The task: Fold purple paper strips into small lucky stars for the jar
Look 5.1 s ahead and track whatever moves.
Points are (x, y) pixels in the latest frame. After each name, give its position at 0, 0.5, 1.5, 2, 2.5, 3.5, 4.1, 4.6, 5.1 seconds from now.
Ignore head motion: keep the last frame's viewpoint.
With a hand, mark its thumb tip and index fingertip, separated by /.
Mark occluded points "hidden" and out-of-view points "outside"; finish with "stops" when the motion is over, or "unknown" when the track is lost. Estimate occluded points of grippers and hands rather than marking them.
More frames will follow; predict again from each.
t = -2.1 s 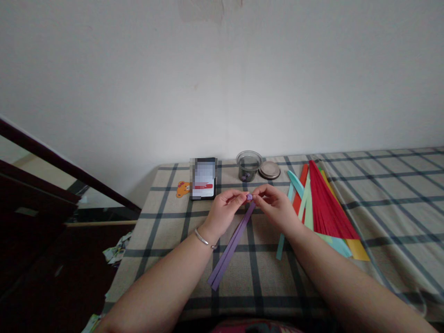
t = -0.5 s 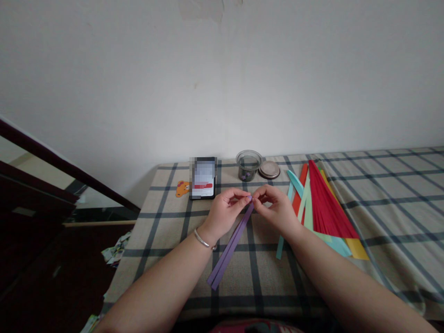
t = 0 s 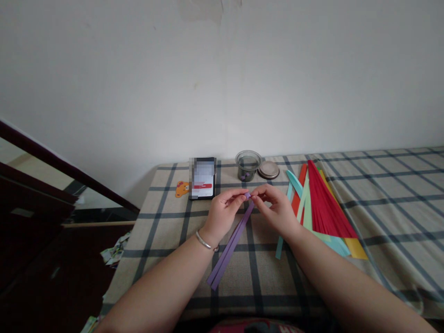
small purple paper star: (248, 195) (249, 196) (247, 196) (249, 195) (248, 198) (248, 198) (265, 169) hidden hidden
purple paper strip: (232, 244) (232, 244) (232, 244) (232, 244) (232, 244) (232, 244) (233, 245) (229, 248) (249, 203)
left hand: (246, 196)/(248, 192) (245, 197)/(250, 192) (244, 199)/(246, 190) (241, 197)/(244, 195) (242, 199)/(244, 199) (244, 200)/(244, 201) (254, 218)/(252, 205) (248, 213)/(249, 207) (243, 210)/(245, 211)
right hand: (253, 197)/(252, 199) (252, 200)/(252, 197) (250, 199)/(251, 200) (251, 198)/(248, 196) (251, 201)/(247, 199) (251, 201)/(247, 199) (266, 169)/(265, 172) (255, 167)/(255, 166) (262, 190)/(256, 186)

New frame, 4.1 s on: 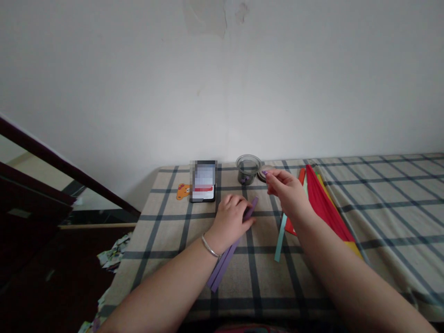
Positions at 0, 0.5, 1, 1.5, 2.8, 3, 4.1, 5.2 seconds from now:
purple paper strip: (233, 247) (230, 250) (249, 206) (247, 205) (246, 205) (248, 203) (239, 231) (239, 223)
left hand: (254, 221)/(252, 208) (248, 215)/(249, 210) (244, 213)/(245, 213) (241, 213)/(246, 208) (250, 207)/(250, 208) (250, 206)/(252, 202) (250, 206)/(249, 195) (249, 201)/(247, 197)
right hand: (266, 173)/(264, 176) (255, 171)/(255, 170) (261, 193)/(256, 189) (259, 200)/(251, 195) (251, 200)/(253, 198) (252, 198)/(254, 197) (252, 199)/(252, 199) (254, 196)/(255, 200)

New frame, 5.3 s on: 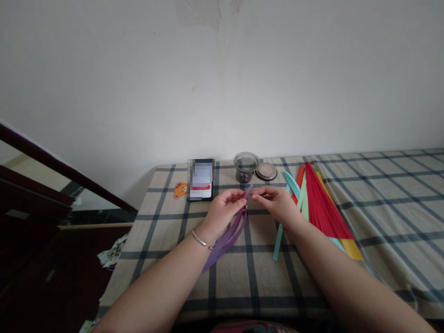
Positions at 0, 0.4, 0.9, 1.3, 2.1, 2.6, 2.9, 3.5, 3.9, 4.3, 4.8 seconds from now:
purple paper strip: (237, 222) (237, 221) (237, 220) (237, 220) (252, 196) (250, 199) (245, 202) (247, 199) (259, 202) (251, 204) (248, 208)
left hand: (247, 201)/(245, 195) (244, 198)/(242, 194) (244, 198)/(241, 193) (242, 196)/(240, 192) (249, 206)/(250, 199) (248, 206)/(246, 193) (249, 205)/(246, 198) (242, 194)/(241, 197) (242, 196)/(243, 195) (248, 203)/(249, 201) (243, 204)/(245, 205)
right hand: (250, 196)/(251, 198) (245, 207)/(245, 205) (246, 205)/(244, 203) (246, 210)/(242, 201) (256, 195)/(252, 191) (255, 197)/(252, 199) (253, 200)/(249, 200) (253, 195)/(252, 199) (258, 188)/(261, 193) (256, 190)/(261, 195) (251, 202)/(257, 211)

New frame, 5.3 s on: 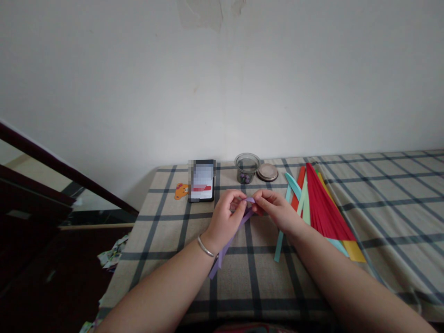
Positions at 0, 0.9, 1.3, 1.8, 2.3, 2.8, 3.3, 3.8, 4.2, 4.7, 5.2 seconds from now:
purple paper strip: (248, 203) (245, 215) (242, 219) (242, 218) (242, 218) (242, 219) (240, 222) stops
right hand: (254, 197)/(255, 207) (250, 202)/(253, 202) (251, 199)/(255, 200) (251, 200)/(250, 200) (252, 200)/(253, 191) (253, 202)/(248, 190) (251, 201)/(248, 194) (250, 202)/(247, 198) (252, 199)/(247, 196) (251, 200)/(248, 199) (250, 202)/(247, 200)

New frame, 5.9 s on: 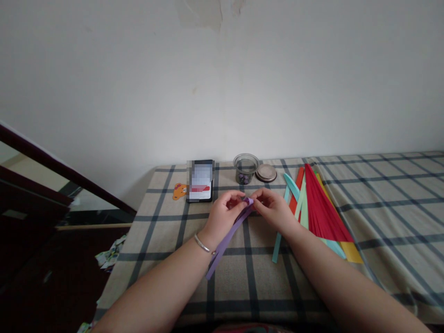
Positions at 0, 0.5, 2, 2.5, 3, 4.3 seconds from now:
purple paper strip: (234, 227) (232, 229) (230, 230) (229, 233) stops

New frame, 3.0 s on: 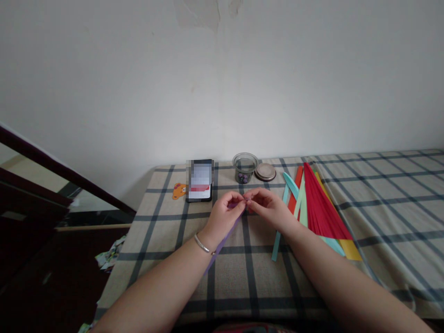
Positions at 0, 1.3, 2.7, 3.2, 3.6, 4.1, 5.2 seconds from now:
purple paper strip: (228, 236) (229, 233) (228, 233) (229, 234) (228, 234) (229, 234) (245, 196)

